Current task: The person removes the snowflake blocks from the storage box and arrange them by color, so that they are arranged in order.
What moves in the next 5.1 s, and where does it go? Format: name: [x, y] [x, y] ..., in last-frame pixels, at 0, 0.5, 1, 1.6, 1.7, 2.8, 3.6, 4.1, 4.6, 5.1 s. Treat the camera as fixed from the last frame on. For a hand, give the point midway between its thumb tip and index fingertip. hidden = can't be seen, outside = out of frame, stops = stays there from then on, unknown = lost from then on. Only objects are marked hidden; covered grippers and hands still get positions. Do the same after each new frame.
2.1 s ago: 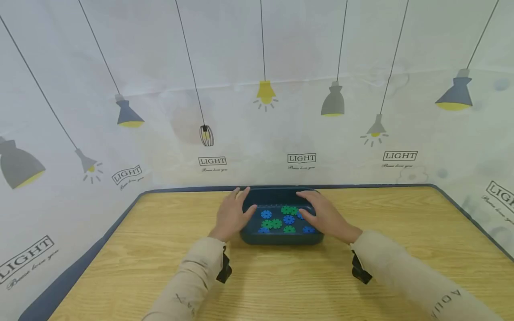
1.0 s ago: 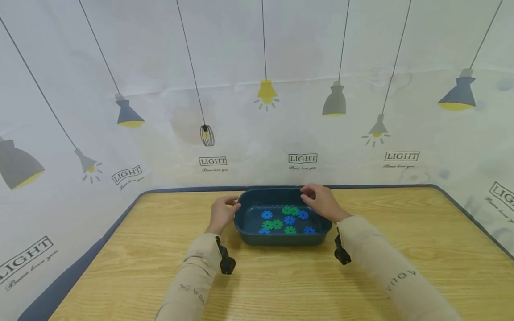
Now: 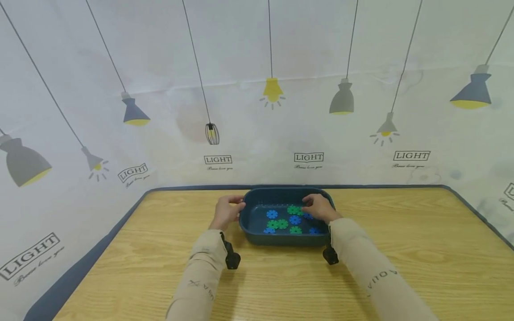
blue snowflake block: [308, 215] [302, 216] [300, 218] [299, 220] [299, 220] [266, 235] [254, 263] [251, 261] [248, 263] [248, 265]
right hand: [301, 203] [300, 210] [299, 216] [300, 216] [300, 214] [268, 227] [256, 253] [252, 252] [250, 253] [255, 255]

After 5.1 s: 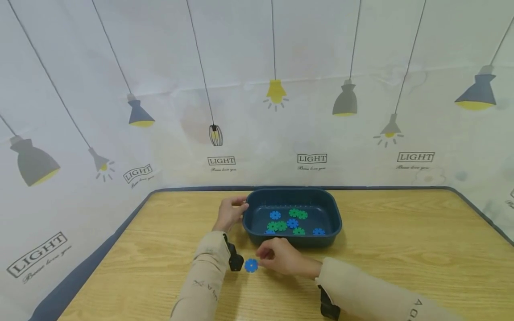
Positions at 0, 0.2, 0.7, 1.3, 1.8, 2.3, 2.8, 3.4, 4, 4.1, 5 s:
blue snowflake block: [292, 223] [292, 223] [292, 223] [292, 223] [292, 223] [290, 224] [290, 224] [290, 222] [286, 222] [285, 224] [269, 258]
right hand: [259, 255] [263, 255] [276, 220] [285, 208] [288, 215] [290, 220] [291, 221] [289, 216] [286, 217] [285, 218] [270, 249]

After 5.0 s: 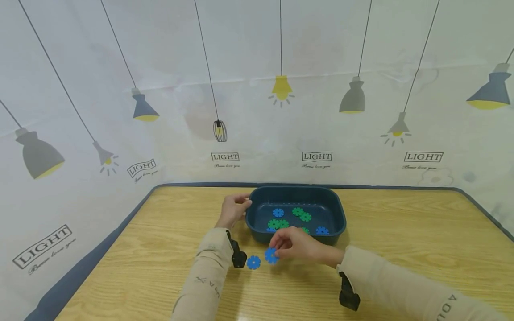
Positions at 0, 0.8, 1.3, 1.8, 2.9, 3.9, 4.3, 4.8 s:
blue snowflake block: [322, 231] [322, 231] [322, 231] [322, 231] [322, 231] [309, 229] [304, 229] [293, 228]
green snowflake block: [304, 230] [304, 230] [304, 230] [304, 230] [304, 230] [304, 230] [292, 229] [283, 229]
right hand: [273, 247] [270, 254] [270, 253] [272, 252] [306, 212] [309, 224] [302, 222] [294, 219]

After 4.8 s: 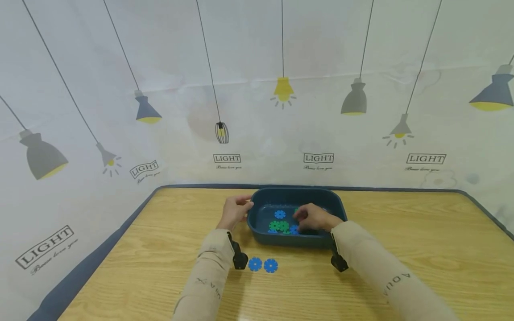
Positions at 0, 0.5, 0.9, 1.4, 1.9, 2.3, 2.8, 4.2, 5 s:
blue snowflake block: [295, 230] [294, 230] [295, 230] [295, 229] [294, 224] [297, 222] [293, 237] [287, 265] [286, 267]
right hand: [296, 220] [295, 225] [295, 226] [298, 223] [297, 217] [298, 215] [293, 228] [289, 255] [288, 256]

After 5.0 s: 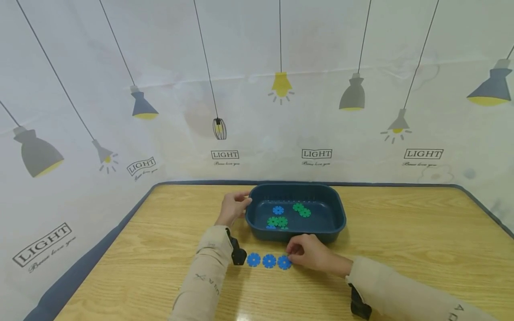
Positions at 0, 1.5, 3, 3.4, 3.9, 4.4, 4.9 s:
blue snowflake block: [278, 210] [278, 210] [276, 213] [276, 213] [280, 210] [284, 214] [296, 233]
right hand: [287, 252] [275, 203] [276, 210] [277, 212] [279, 206] [282, 208] [293, 227]

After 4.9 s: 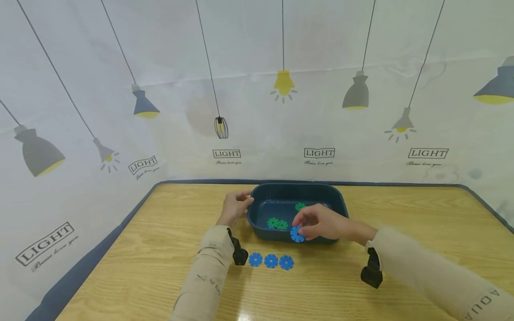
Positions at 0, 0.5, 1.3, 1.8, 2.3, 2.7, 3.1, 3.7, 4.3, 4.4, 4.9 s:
blue snowflake block: [298, 234] [307, 264] [302, 262] stops
right hand: [296, 227] [302, 255] [299, 254] [301, 253] [296, 227] [292, 212] [294, 215] [299, 223] [292, 224] [289, 223] [283, 221]

